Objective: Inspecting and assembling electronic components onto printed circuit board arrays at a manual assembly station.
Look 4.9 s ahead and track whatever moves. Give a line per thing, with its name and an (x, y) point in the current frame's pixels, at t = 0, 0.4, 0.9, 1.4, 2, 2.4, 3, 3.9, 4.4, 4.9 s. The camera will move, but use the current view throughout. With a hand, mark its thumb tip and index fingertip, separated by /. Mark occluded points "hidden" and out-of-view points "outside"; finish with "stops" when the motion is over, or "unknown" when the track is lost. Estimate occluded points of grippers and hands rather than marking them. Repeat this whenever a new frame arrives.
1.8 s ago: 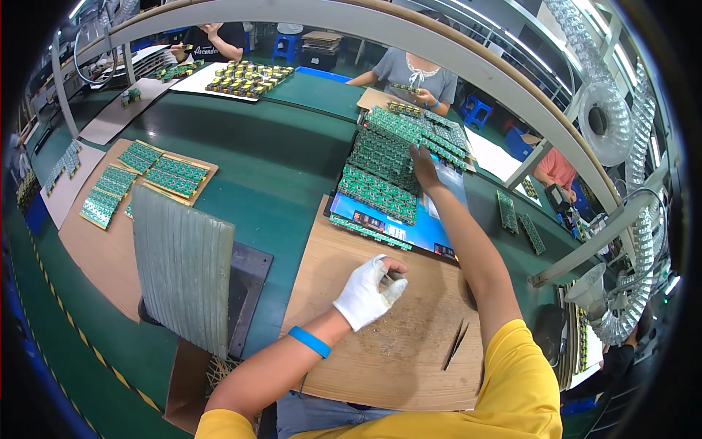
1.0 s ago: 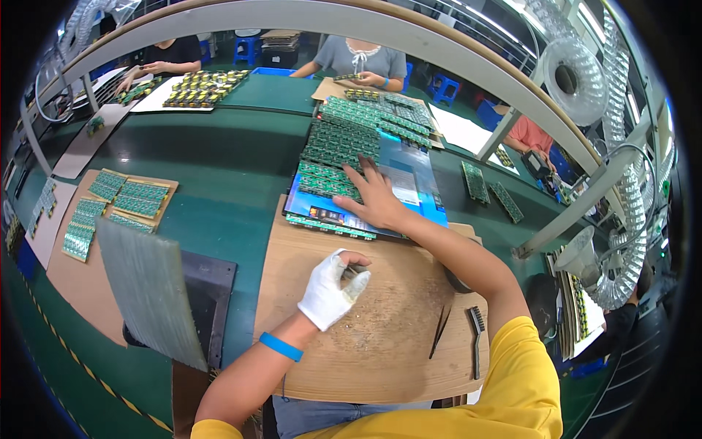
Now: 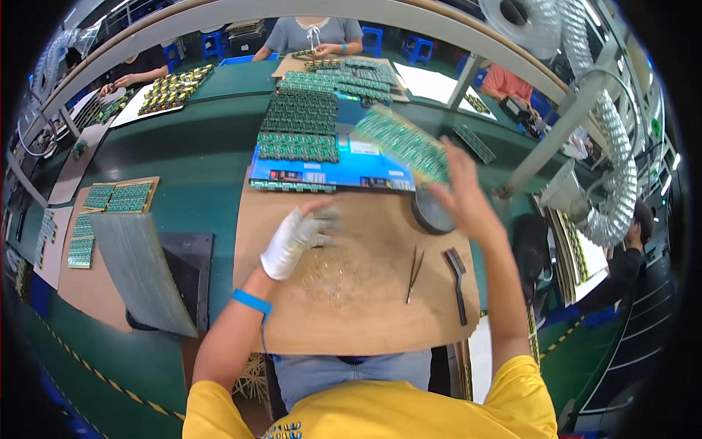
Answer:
green circuit board panel with yellow components: (404, 145) (337, 286) (339, 297) (337, 304) (337, 298) (338, 298) (321, 306) (122, 284) (123, 275) (128, 267)
black brush: (457, 282) (461, 275) (455, 219) (405, 256) (341, 297) (381, 291) (417, 255) (427, 265) stops
left hand: (327, 228)/(329, 212) (301, 290)/(301, 258) (332, 322)/(300, 264) (339, 335)/(301, 273) (341, 338)/(301, 275) (340, 333)/(300, 273) (334, 345)/(280, 292) (142, 288)/(116, 296) (139, 283)/(113, 292) (133, 274)/(115, 257)
right hand: (428, 190)/(447, 142) (449, 287)/(472, 273) (471, 233)/(472, 227) (425, 276)/(419, 261) (381, 327)/(353, 304) (403, 328)/(388, 302) (410, 269)/(412, 251) (260, 330)/(251, 317) (265, 331)/(259, 327) (262, 331)/(257, 325)

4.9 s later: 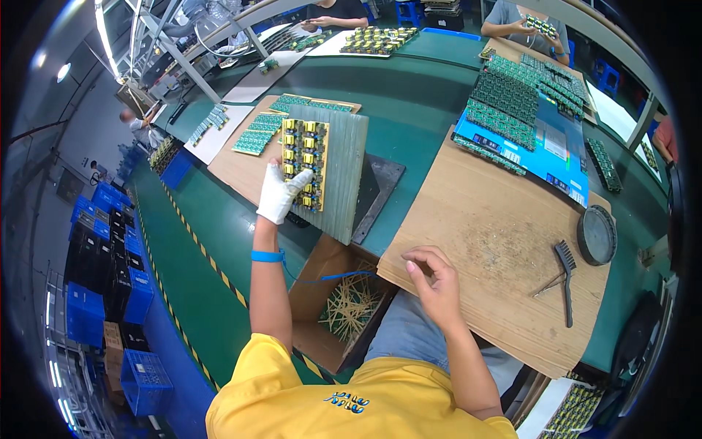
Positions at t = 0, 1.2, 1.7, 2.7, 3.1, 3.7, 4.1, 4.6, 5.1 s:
green circuit board panel with yellow components: (304, 165) (325, 273) (295, 180) (301, 146) (299, 150) (279, 214) (473, 236) (532, 212) (526, 217)
green circuit board panel: (602, 165) (602, 165) (602, 165) (602, 165) (602, 165) (602, 165) (602, 165) (591, 160) (640, 222)
left hand: (308, 171)/(294, 152) (309, 281)/(290, 245) (311, 183)/(284, 174) (315, 163)/(287, 153) (309, 157)/(291, 138) (289, 218)/(275, 199) (472, 241)/(467, 207) (527, 202)/(524, 198) (521, 187)/(525, 195)
right hand: (409, 266)/(407, 259) (334, 273)/(334, 239) (371, 249)/(379, 228) (403, 247)/(396, 244) (398, 247)/(392, 243) (394, 255)/(394, 245) (595, 185)/(600, 179) (597, 173)/(602, 181) (656, 237)/(655, 243)

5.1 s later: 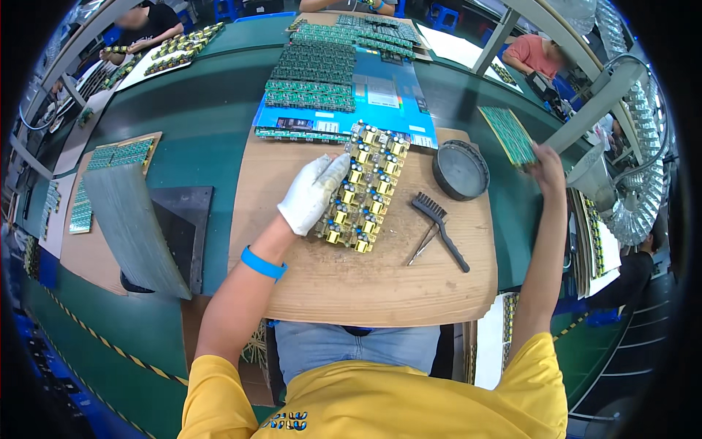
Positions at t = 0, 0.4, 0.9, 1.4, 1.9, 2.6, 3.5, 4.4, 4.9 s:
green circuit board panel with yellow components: (363, 188) (356, 215) (354, 221) (354, 223) (354, 224) (353, 224) (354, 227) stops
green circuit board panel: (508, 136) (518, 192) stops
dark metal tweezers: (423, 243) (423, 243) (417, 252) (440, 204) (383, 223) (366, 242) (379, 244) (349, 235) (351, 236)
left hand: (344, 158)/(354, 164) (355, 182)/(351, 186) (361, 195)/(346, 196) (361, 194)/(357, 196) (362, 195)/(352, 197) (353, 188)/(339, 196) (367, 201)/(343, 204) (372, 204)/(345, 210) (369, 207)/(348, 213)
right hand: (534, 144)/(534, 149) (540, 202)/(538, 208) (442, 246)/(426, 236) (436, 214)/(433, 207) (371, 240)/(370, 219) (351, 250)/(343, 237) (359, 259)/(361, 239) (337, 249)/(336, 236) (341, 253)/(332, 240)

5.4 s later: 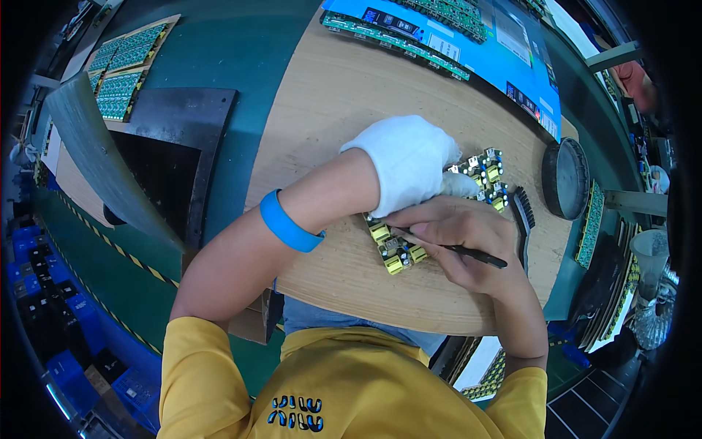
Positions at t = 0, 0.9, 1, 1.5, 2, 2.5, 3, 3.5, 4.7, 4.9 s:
dark metal tweezers: (452, 247) (450, 245) (450, 248) (475, 234) (472, 231) (468, 234) (468, 226) (467, 230) (471, 258) (477, 263)
left hand: (447, 182)/(432, 173) (440, 180)/(431, 173) (440, 180)/(432, 172) (449, 182)/(431, 173) (467, 172)/(431, 176) (463, 174)/(431, 174) (460, 175)/(438, 167) (463, 175)/(430, 169) stops
right hand: (410, 239)/(425, 239) (409, 237)/(427, 236) (410, 238)/(425, 239) (435, 236)/(453, 228) (436, 227)/(454, 220) (431, 225)/(448, 223) (431, 222)/(441, 215) (426, 226)/(445, 219) (439, 245)/(460, 245) (442, 249)/(463, 246)

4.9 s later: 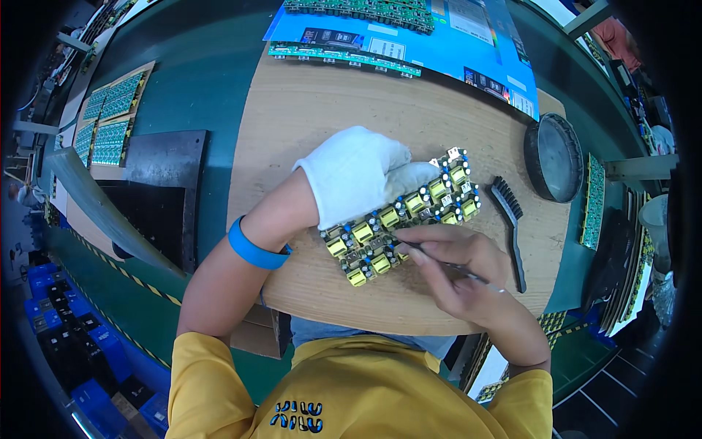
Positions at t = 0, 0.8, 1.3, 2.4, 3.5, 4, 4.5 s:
dark metal tweezers: (451, 266) (451, 243) (446, 245) (449, 246) (504, 216) (499, 213) (501, 232)
left hand: (432, 176)/(394, 183) (429, 172)/(397, 177) (428, 171)/(396, 179) (428, 172)/(395, 179) (417, 172)/(403, 180) (413, 174)/(398, 181) (415, 171)/(406, 174)
right hand: (413, 254)/(431, 250) (418, 232)/(433, 228) (413, 231)/(429, 231) (417, 229)/(429, 231) (477, 206)/(490, 202) (469, 203)/(485, 202) (463, 229)/(482, 222)

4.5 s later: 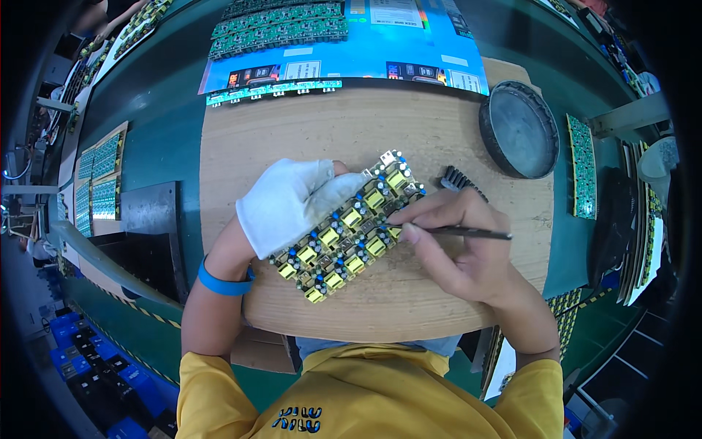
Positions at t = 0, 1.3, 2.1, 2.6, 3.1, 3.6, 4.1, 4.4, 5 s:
dark metal tweezers: (453, 230) (419, 253) (446, 223) (435, 232) (484, 203) (509, 191) (485, 182) (474, 180) (471, 180)
left hand: (356, 184)/(353, 186) (362, 185)/(356, 188) (360, 186)/(355, 191) (359, 184)/(352, 192) (357, 188)/(354, 193) (356, 186)/(351, 194) (355, 185)/(348, 194) stops
right hand: (410, 233)/(427, 223) (383, 251)/(394, 244) (407, 221)/(422, 214) (398, 226)/(411, 221) (448, 201)/(477, 190) (477, 182)/(502, 176) (456, 178)/(468, 172) (443, 178)/(455, 174) (440, 175)/(446, 172)

